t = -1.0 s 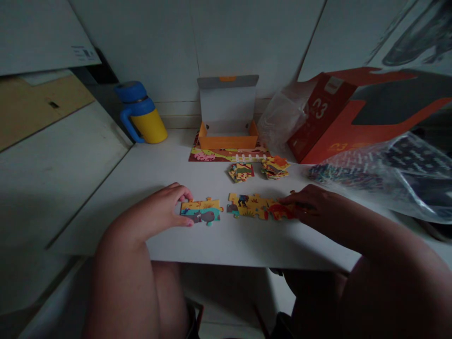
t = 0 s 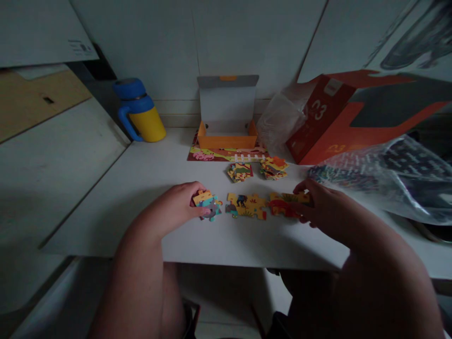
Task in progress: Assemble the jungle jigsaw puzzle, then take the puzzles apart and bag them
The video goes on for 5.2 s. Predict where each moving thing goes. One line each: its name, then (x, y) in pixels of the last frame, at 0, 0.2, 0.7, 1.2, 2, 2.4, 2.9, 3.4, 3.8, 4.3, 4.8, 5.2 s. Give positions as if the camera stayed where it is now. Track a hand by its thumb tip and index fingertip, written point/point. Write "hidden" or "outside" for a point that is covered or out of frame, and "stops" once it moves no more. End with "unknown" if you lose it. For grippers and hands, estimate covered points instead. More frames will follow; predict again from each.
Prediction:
yellow and teal jungle puzzle pieces: (206, 203) (206, 204) (209, 205) (215, 201) (234, 207) (234, 212) hidden hidden hidden hidden hidden hidden
yellow and red jungle puzzle pieces: (266, 206) (269, 206) (269, 205) (263, 206) (259, 206) (257, 202) (229, 216) (228, 215) (225, 212) (221, 218) (221, 218) (231, 212)
green-topped stack of puzzle pieces: (239, 171) (239, 171) (239, 171) (239, 171) (239, 171) (239, 171) (239, 171) (239, 171) (239, 171) (241, 170) (241, 172) (242, 182)
left hand: (209, 210)/(207, 198) (209, 213)/(205, 197) (213, 217)/(205, 200) (218, 207)/(215, 193) (239, 220)/(236, 200) (241, 225)/(234, 201) (220, 194)/(222, 200) (227, 202)/(226, 209) (220, 185)/(223, 188) (248, 174)/(236, 164) (243, 185)/(234, 169) (231, 192)/(238, 179)

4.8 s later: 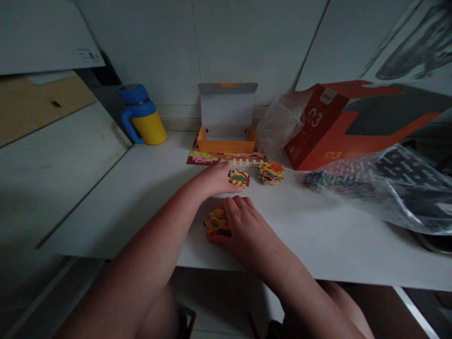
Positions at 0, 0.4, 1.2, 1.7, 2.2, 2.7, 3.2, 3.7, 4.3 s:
yellow and red jungle puzzle pieces: (218, 222) (227, 216) (246, 198) (246, 202) (243, 202) (242, 205) (251, 198) (261, 191) (257, 191)
green-topped stack of puzzle pieces: (239, 177) (240, 187) hidden hidden hidden hidden hidden hidden hidden
left hand: (241, 190)/(232, 173) (229, 197)/(236, 184) (235, 214)/(245, 191) (259, 196)/(251, 192) (262, 173)/(246, 195) (263, 172)/(249, 199) (266, 169)/(255, 189) (271, 170)/(261, 176) (262, 162)/(265, 176)
right hand: (214, 238)/(221, 213) (227, 229)/(227, 205) (242, 204)/(252, 187) (239, 208)/(250, 192) (236, 212)/(247, 187) (235, 209)/(244, 186) (242, 203)/(254, 180) (255, 189)/(259, 173) (248, 196)/(255, 179)

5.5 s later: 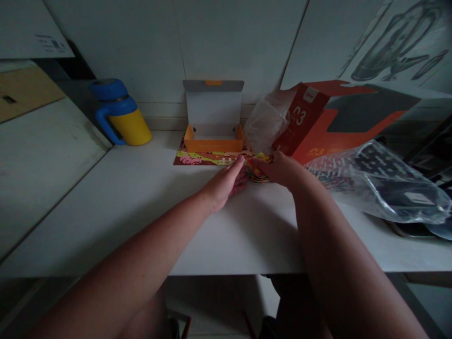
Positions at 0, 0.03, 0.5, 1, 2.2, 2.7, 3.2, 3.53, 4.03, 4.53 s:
yellow and red jungle puzzle pieces: (254, 171) (254, 172) (254, 171) (255, 171) (252, 169) (265, 142) (252, 166) (248, 201) (254, 163) (245, 157)
small clear plastic bag: (266, 123) (266, 123) (266, 123) (266, 123) (266, 123) (266, 123) (264, 119) (246, 147) (241, 129) (235, 131)
left hand: (242, 154)/(250, 163) (242, 154)/(250, 163) (243, 156)/(250, 161) (244, 156)/(251, 162) (245, 155)/(250, 162) (230, 144)/(238, 158) (224, 141)/(226, 152) (227, 151)/(219, 155) (230, 151)/(226, 148) (226, 153)/(228, 143)

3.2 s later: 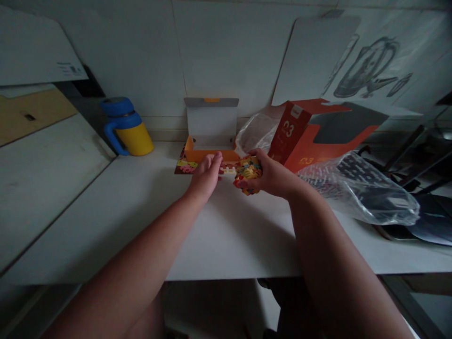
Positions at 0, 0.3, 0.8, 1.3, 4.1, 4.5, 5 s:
yellow and red jungle puzzle pieces: (248, 174) (244, 207) (247, 173) (241, 167) (199, 157) (241, 159) (249, 156)
small clear plastic bag: (256, 135) (241, 158) (236, 144) (231, 145) (217, 151) (251, 150) (267, 143)
left hand: (221, 152)/(224, 162) (224, 161)/(217, 165) (227, 162)/(224, 159) (224, 163)/(225, 154) (188, 142)/(209, 147) (216, 152)/(229, 159) (206, 151)/(211, 157)
right hand: (238, 183)/(245, 157) (250, 232)/(228, 191) (249, 194)/(250, 153) (232, 178)/(239, 151) (229, 177)/(232, 166) (260, 143)/(260, 152) (259, 150)/(262, 141)

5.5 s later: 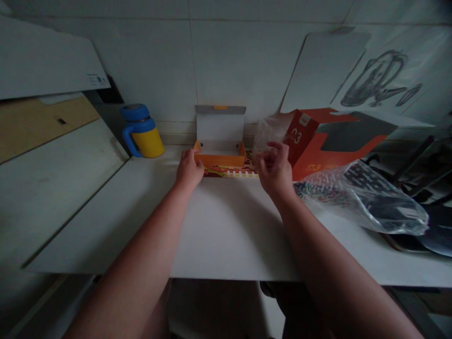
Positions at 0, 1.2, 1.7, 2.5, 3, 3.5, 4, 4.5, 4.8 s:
small orange puzzle box with lid: (220, 143) (207, 146) (207, 154) (207, 158) (206, 157) (174, 106) (161, 100) (176, 116) (190, 139)
farm jigsaw puzzle: (225, 171) (213, 174) (210, 182) (206, 189) (206, 189) (207, 178) (207, 181) (211, 203) (211, 203)
left hand: (198, 161)/(199, 152) (187, 167)/(180, 161) (173, 174)/(172, 172) (186, 151)/(184, 152) (184, 152)/(175, 141) (161, 132)/(158, 135) (151, 130)/(150, 134) (158, 132)/(154, 133) (172, 139)/(168, 139)
right hand: (258, 160)/(266, 145) (240, 178)/(243, 179) (249, 174)/(250, 180) (233, 172)/(234, 165) (235, 179)/(233, 174) (230, 176)/(227, 170) (216, 167)/(215, 159) (226, 165)/(232, 152) (219, 173)/(222, 152)

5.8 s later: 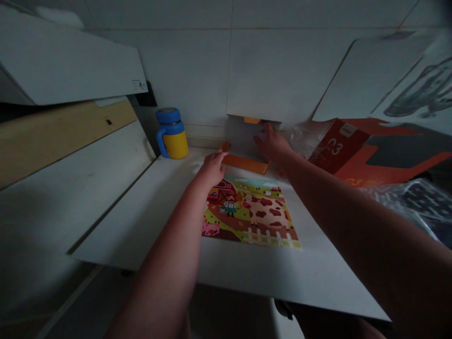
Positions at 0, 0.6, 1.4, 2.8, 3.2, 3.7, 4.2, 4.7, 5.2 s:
small orange puzzle box with lid: (247, 147) (249, 146) (256, 147) stops
farm jigsaw puzzle: (245, 210) (245, 210) (245, 210) (258, 210) stops
fence puzzle piece with teal back: hidden hidden (288, 240) (310, 244) (310, 243) (308, 234) (309, 233) (294, 233) (241, 266)
pink pig puzzle piece: hidden hidden (194, 224) (204, 226) (205, 222) (212, 218) (213, 220) stops
left hand: (224, 167)/(229, 155) (226, 168)/(231, 158) (193, 194)/(189, 202) (208, 236)/(199, 228) (208, 228)/(200, 222) (213, 224)/(219, 213) (212, 224)/(221, 227) (207, 224)/(222, 224) (212, 225)/(219, 225)

